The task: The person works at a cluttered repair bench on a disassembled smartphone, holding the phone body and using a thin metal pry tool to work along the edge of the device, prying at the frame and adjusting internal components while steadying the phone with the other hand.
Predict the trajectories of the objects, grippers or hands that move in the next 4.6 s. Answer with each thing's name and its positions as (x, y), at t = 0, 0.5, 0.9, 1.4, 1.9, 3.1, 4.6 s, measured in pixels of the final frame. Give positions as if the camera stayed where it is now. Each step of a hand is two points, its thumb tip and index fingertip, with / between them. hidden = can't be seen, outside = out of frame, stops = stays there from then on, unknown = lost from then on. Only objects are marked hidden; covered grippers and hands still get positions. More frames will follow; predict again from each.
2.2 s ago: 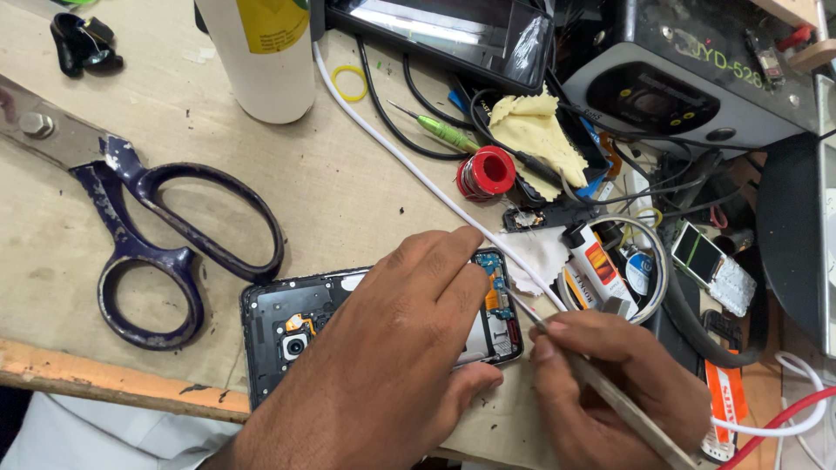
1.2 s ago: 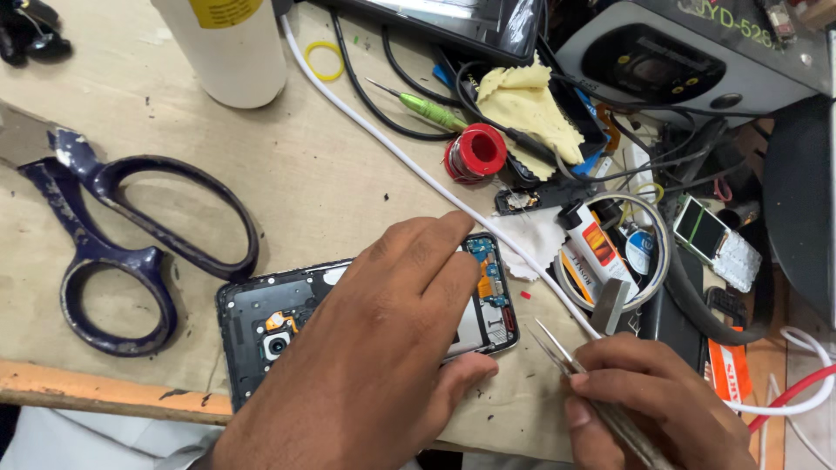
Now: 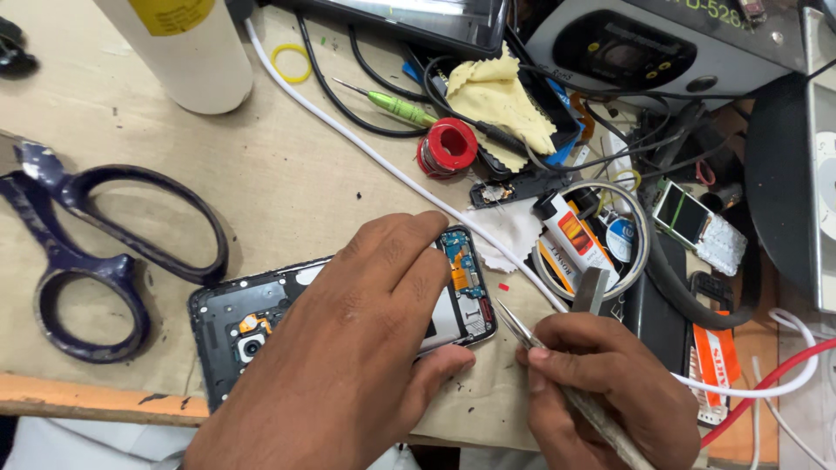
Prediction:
opened black smartphone: (344, 319) (359, 305) (361, 304) (341, 315) (338, 316) stops
metal tweezers: (577, 392) (531, 350) (560, 364) (546, 404) (541, 394) (551, 390) (549, 401)
left hand: (466, 361)/(441, 258) (465, 344)/(470, 245) (464, 349)/(468, 255) (462, 350)/(451, 231) (461, 351)/(444, 241) (461, 359)/(448, 249) (461, 355)/(445, 241)
right hand: (538, 371)/(551, 368) (497, 311)/(502, 297) (521, 347)/(527, 337) (489, 368)/(499, 338) (518, 381)/(517, 349) (541, 384)/(532, 352) (523, 378)/(519, 344)

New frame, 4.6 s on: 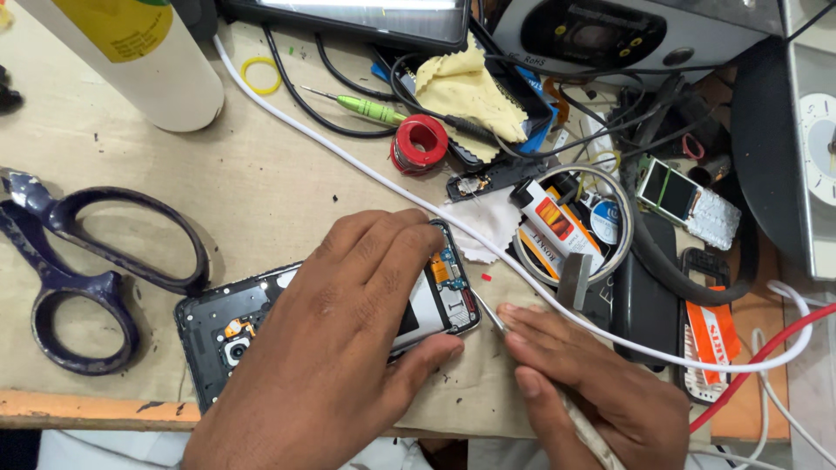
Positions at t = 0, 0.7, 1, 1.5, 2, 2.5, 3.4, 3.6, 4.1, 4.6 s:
opened black smartphone: (328, 315) (331, 319) (330, 319) (329, 321) (327, 321) (327, 322) (330, 328) (326, 332) (320, 331) (329, 329)
metal tweezers: (551, 388) (545, 388) (544, 385) (554, 390) (548, 388) (551, 395) (590, 378) (600, 379) (603, 313) (631, 346)
left hand: (456, 347)/(432, 236) (462, 346)/(438, 233) (459, 350)/(440, 234) (461, 352)/(437, 243) (461, 354)/(436, 240) (462, 356)/(438, 241) (464, 357)/(459, 252) (479, 342)/(469, 273) (462, 307)/(460, 288) (459, 312)/(468, 269)
right hand: (525, 367)/(518, 333) (530, 374)/(521, 342) (529, 374)/(520, 343) (543, 385)/(533, 356) (537, 383)/(525, 348) (519, 397)/(495, 350) (585, 409)/(593, 357) (601, 402)/(608, 372) (627, 396)/(626, 309) (607, 355)/(616, 314)

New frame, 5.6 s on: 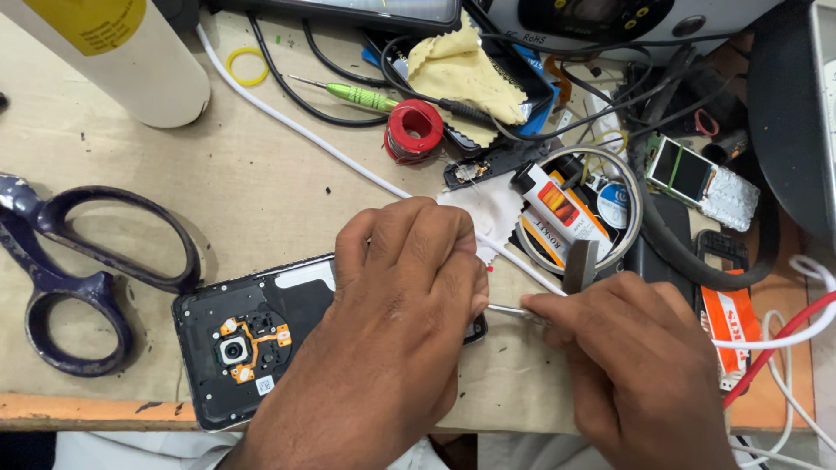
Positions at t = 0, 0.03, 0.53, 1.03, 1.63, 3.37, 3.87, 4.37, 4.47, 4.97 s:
opened black smartphone: (329, 328) (328, 328) (334, 332) (328, 329) (322, 331) (351, 319) (351, 319) (351, 319) (351, 319) (333, 326)
metal tweezers: (584, 322) (583, 322) (585, 331) (609, 326) (575, 315) (572, 269) (478, 237) (538, 274) (567, 248) (574, 392)
tiny red piece: (490, 268) (490, 268) (490, 268) (490, 268) (490, 268) (507, 257) (413, 259) hidden hidden hidden
left hand: (463, 309)/(471, 270) (463, 309)/(471, 271) (458, 263)/(462, 235) (466, 323)/(481, 296) (463, 313)/(474, 287) (384, 244)/(378, 220) unknown
right hand: (578, 345)/(537, 296) (580, 347)/(538, 298) (546, 342)/(550, 306) (571, 315)/(582, 287) (539, 328)/(542, 301) (536, 265)/(531, 269) (437, 259)/(430, 239) (511, 285)/(497, 219) (563, 296)/(551, 225) (583, 419)/(572, 347)

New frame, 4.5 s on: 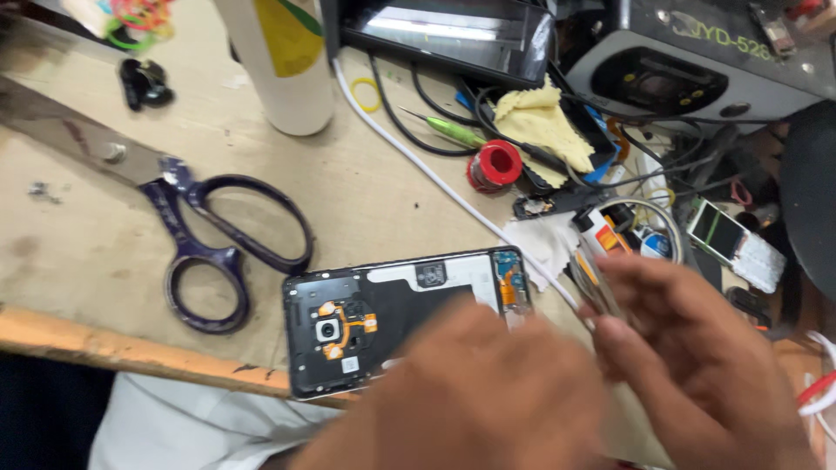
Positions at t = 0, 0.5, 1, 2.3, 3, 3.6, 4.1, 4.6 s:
opened black smartphone: (410, 321) (393, 324) (392, 326) (394, 326) (395, 321) (396, 321) (405, 319) (387, 306)
metal tweezers: (600, 289) (584, 431) (583, 427) (586, 414) (577, 402) (559, 393) (568, 337) (538, 316)
left hand: (560, 443)/(549, 399) (505, 372)/(493, 261) (503, 372)/(493, 242) (503, 381)/(495, 242) (500, 379)/(494, 244) (498, 376)/(488, 250) (507, 352)/(507, 270) (455, 300)/(471, 285)
right hand: (592, 332)/(586, 266) (591, 459)/(586, 387) (578, 448)/(573, 389) (576, 423)/(568, 364) (563, 415)/(551, 351) (547, 406)/(545, 350) (555, 351)/(559, 300) (519, 303)/(519, 270)

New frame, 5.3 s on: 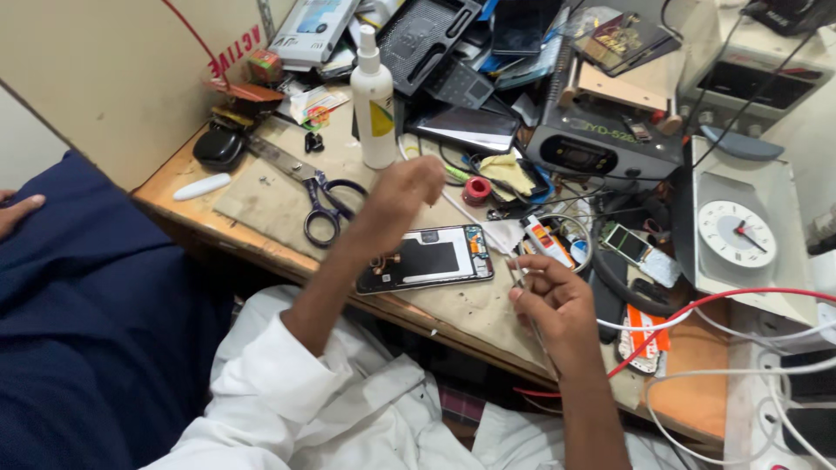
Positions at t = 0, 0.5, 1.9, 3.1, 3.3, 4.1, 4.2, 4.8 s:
opened black smartphone: (423, 257) (423, 257) (444, 276) stops
metal tweezers: (536, 320) (551, 312) (522, 337) (507, 336) (506, 336) (514, 342) stops
left hand: (448, 176)/(445, 191) (380, 281)/(362, 200) (440, 363)/(439, 305) (452, 285)/(448, 270) (447, 284)/(444, 269) (446, 278)/(432, 201) (444, 278)/(431, 201) (444, 277)/(433, 210)
right hand: (513, 294)/(513, 266) (535, 283)/(532, 263) (489, 310)/(483, 289) (489, 332)/(481, 312) (485, 329)/(477, 313) (490, 337)/(488, 319) stops

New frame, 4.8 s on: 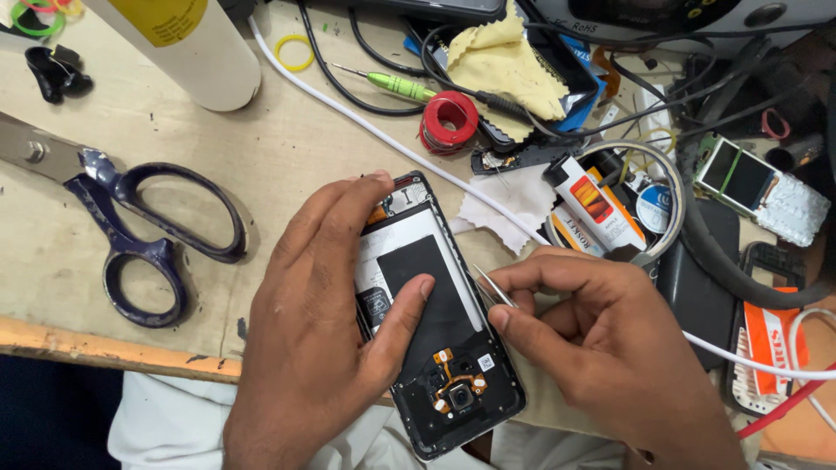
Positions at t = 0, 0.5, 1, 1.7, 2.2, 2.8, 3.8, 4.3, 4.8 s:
opened black smartphone: (426, 315) (426, 314) (425, 324) (399, 326) (398, 327) (423, 304) (430, 306) (423, 304) (421, 295)
metal tweezers: (536, 333) (522, 325) (546, 337) (531, 328) (520, 326) (546, 305) (534, 314) (513, 306) (516, 293)
left hand: (422, 286)/(378, 181) (422, 286)/(382, 186) (425, 290)/(406, 200) (415, 275)/(437, 232) (427, 346)/(406, 245) (438, 373)/(421, 284) (472, 410)/(430, 295) (458, 329)/(439, 320) (457, 304)/(433, 291)
right hand: (499, 322)/(487, 302) (490, 314)/(479, 284) (509, 327)/(499, 284) (488, 330)/(489, 315) (467, 322)/(468, 306) (491, 302)/(498, 286) (470, 305)/(478, 292) (471, 307)/(483, 292) (475, 294)/(482, 282)

